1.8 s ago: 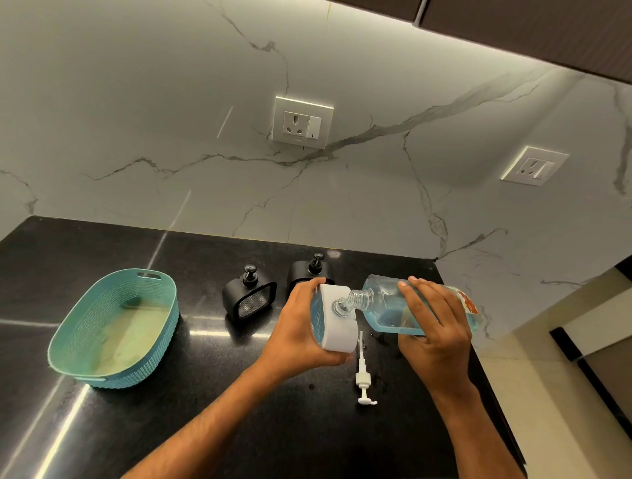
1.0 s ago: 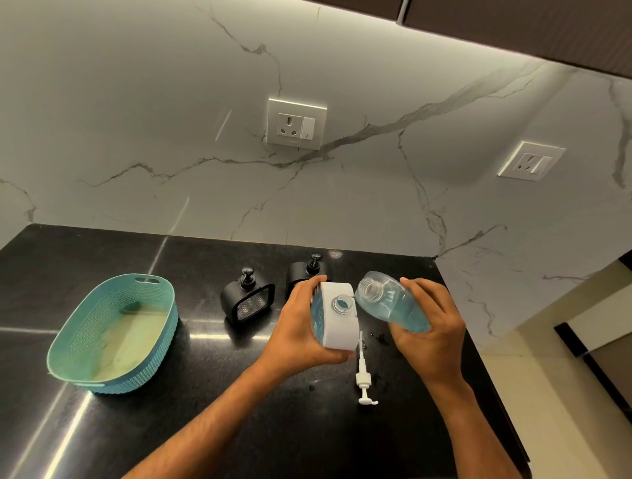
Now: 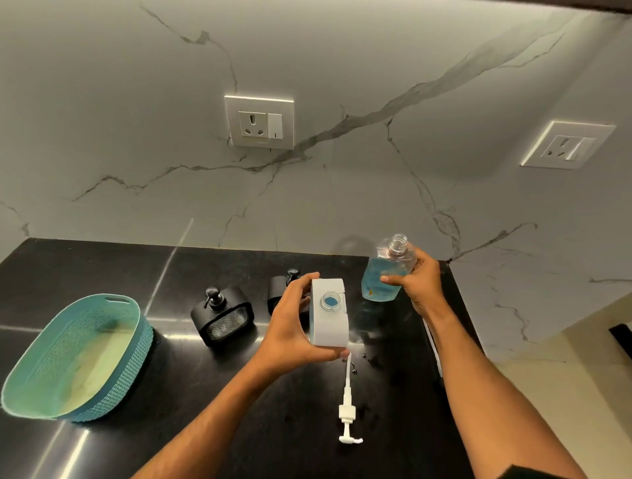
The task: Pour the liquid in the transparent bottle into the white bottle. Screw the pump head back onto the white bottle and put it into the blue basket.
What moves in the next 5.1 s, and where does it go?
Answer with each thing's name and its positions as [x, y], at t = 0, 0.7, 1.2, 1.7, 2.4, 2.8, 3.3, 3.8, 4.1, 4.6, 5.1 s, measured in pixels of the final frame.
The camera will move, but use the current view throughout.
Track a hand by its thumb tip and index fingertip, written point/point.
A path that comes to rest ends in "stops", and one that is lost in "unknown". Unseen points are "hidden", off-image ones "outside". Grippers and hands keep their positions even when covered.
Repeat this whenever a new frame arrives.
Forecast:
white dispenser bottle: [329, 313] [337, 308] [335, 310] [320, 331] [286, 372] [280, 367] [285, 368] [285, 367] [284, 362] [290, 360] [293, 364]
white pump head: [347, 412] [347, 412] [347, 412] [347, 412] [349, 385] [325, 356] [307, 356] [295, 352] [294, 347] [295, 344] [299, 349]
left hand: [348, 349]/[321, 275] [357, 342]/[329, 271] [356, 346]/[328, 272] [340, 370]/[312, 293] [304, 415]/[280, 331] [299, 409]/[275, 327] [302, 410]/[280, 327] [303, 410]/[282, 324] [301, 400]/[282, 319] [308, 399]/[285, 317] [310, 405]/[289, 320]
right hand: [382, 281]/[394, 252] [377, 280]/[387, 252] [379, 283]/[395, 254] [379, 348]/[382, 341] [343, 393]/[356, 392] [313, 363]/[326, 352] [287, 366]/[303, 348] [265, 364]/[296, 334] [280, 371]/[299, 330] [280, 365]/[305, 318] [272, 364]/[310, 312]

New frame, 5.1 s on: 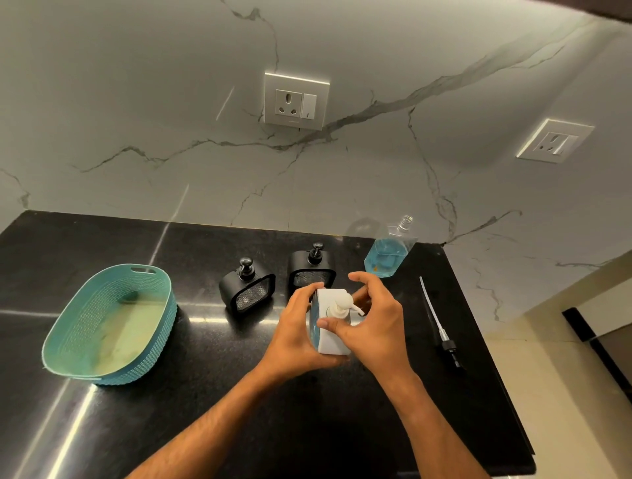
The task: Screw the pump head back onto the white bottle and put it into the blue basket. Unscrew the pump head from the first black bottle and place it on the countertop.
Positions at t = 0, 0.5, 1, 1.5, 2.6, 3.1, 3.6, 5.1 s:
white dispenser bottle: [331, 323] [330, 322] [318, 324] [267, 328] [84, 329] [92, 354] [92, 354] [100, 350]
white pump head: [341, 307] [339, 306] [328, 306] [276, 306] [78, 299] [90, 330] [86, 333] [80, 333]
left hand: [349, 357]/[324, 285] [350, 358]/[324, 285] [342, 356]/[310, 285] [299, 352]/[254, 291] [53, 330]/[62, 289] [75, 354]/[89, 319] [71, 356]/[86, 320] [254, 302]/[240, 277]
right hand: [319, 320]/[350, 275] [321, 322]/[345, 278] [308, 318]/[329, 294] [265, 325]/[278, 297] [86, 342]/[83, 299] [97, 369]/[97, 332] [96, 370]/[100, 332] [260, 295]/[263, 264]

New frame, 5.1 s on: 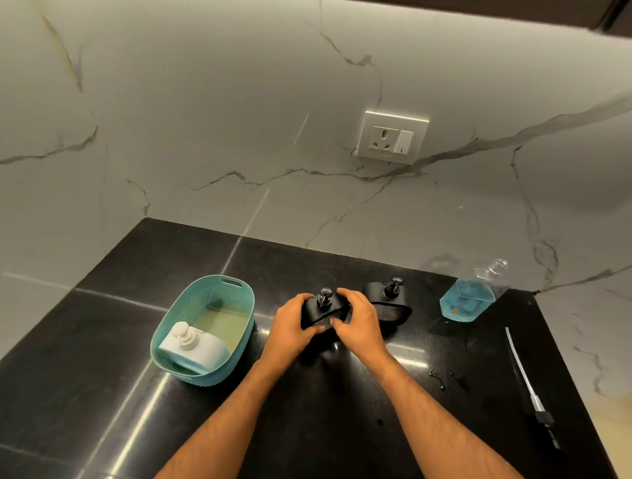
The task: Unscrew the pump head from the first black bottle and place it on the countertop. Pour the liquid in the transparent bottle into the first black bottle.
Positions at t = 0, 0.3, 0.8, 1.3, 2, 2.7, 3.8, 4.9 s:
black dispenser bottle: [325, 312] [341, 331] [380, 362] [381, 363] [388, 367] [390, 368] [387, 361] [385, 328]
black pump head: [324, 298] [348, 314] [396, 347] [400, 341] [409, 348] [469, 359] [439, 397] [438, 413]
left hand: [327, 328]/[316, 301] [343, 347]/[339, 318] [390, 379]/[383, 343] [389, 381]/[383, 351] [394, 391]/[389, 357] [394, 390]/[381, 354] [381, 368]/[379, 332] [405, 355]/[373, 332]
right hand: [333, 322]/[338, 291] [336, 335]/[355, 311] [395, 369]/[382, 344] [387, 355]/[406, 301] [395, 360]/[405, 306] [455, 364]/[460, 346] [422, 412]/[442, 395] [469, 310]/[495, 285]

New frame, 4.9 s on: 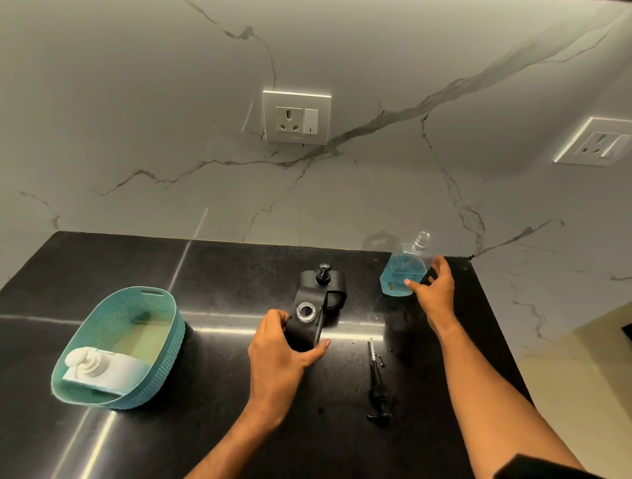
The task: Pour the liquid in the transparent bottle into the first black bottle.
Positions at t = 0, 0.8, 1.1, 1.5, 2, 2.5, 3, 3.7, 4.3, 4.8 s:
transparent bottle of blue liquid: [406, 268] [408, 272] [420, 277] [406, 300] [374, 332] [374, 335] [379, 331] [383, 332] stops
black dispenser bottle: [306, 320] [318, 317] [320, 321] [317, 326] [309, 335] stops
left hand: [329, 344]/[295, 326] [344, 338]/[311, 327] [346, 339]/[312, 332] [338, 347]/[308, 339] [329, 360]/[297, 346] stops
right hand: [403, 285]/[425, 257] [394, 281]/[412, 265] [401, 283]/[424, 266] [390, 312]/[420, 286] [376, 346]/[399, 312] [371, 349]/[391, 311] [376, 346]/[391, 308] [380, 346]/[391, 307] stops

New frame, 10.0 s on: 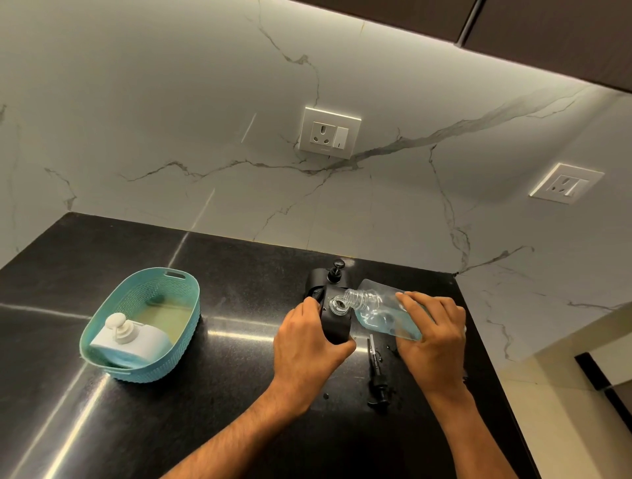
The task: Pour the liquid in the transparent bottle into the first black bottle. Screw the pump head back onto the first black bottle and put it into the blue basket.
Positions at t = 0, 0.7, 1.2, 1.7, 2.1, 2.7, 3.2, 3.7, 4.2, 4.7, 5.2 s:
transparent bottle of blue liquid: [393, 311] [413, 280] [412, 260] [402, 263] [400, 266] stops
black dispenser bottle: [336, 315] [344, 308] [361, 304] [363, 294] [363, 292] [363, 297] [355, 313] [345, 329] [342, 340] [346, 344] [351, 351]
black pump head: [378, 381] [378, 381] [378, 381] [378, 381] [378, 381] [378, 381] [373, 373] [408, 337] [403, 322] [385, 318] [371, 326]
left hand: [354, 338]/[327, 319] [351, 333]/[331, 316] [359, 322]/[351, 299] [359, 305]/[355, 280] [358, 298]/[355, 275] [357, 301]/[350, 277] [348, 319]/[342, 291] [340, 334]/[332, 308] [333, 346]/[331, 317] [345, 349]/[338, 317] [354, 354]/[347, 323]
right hand: [396, 328]/[406, 295] [399, 296]/[419, 264] [406, 270]/[418, 244] [397, 274]/[408, 252] [394, 278]/[404, 254] [397, 330]/[401, 324] [367, 386]/[378, 374] [400, 343]/[412, 331] [395, 334]/[417, 311] [375, 335]/[389, 307] [353, 340]/[374, 327]

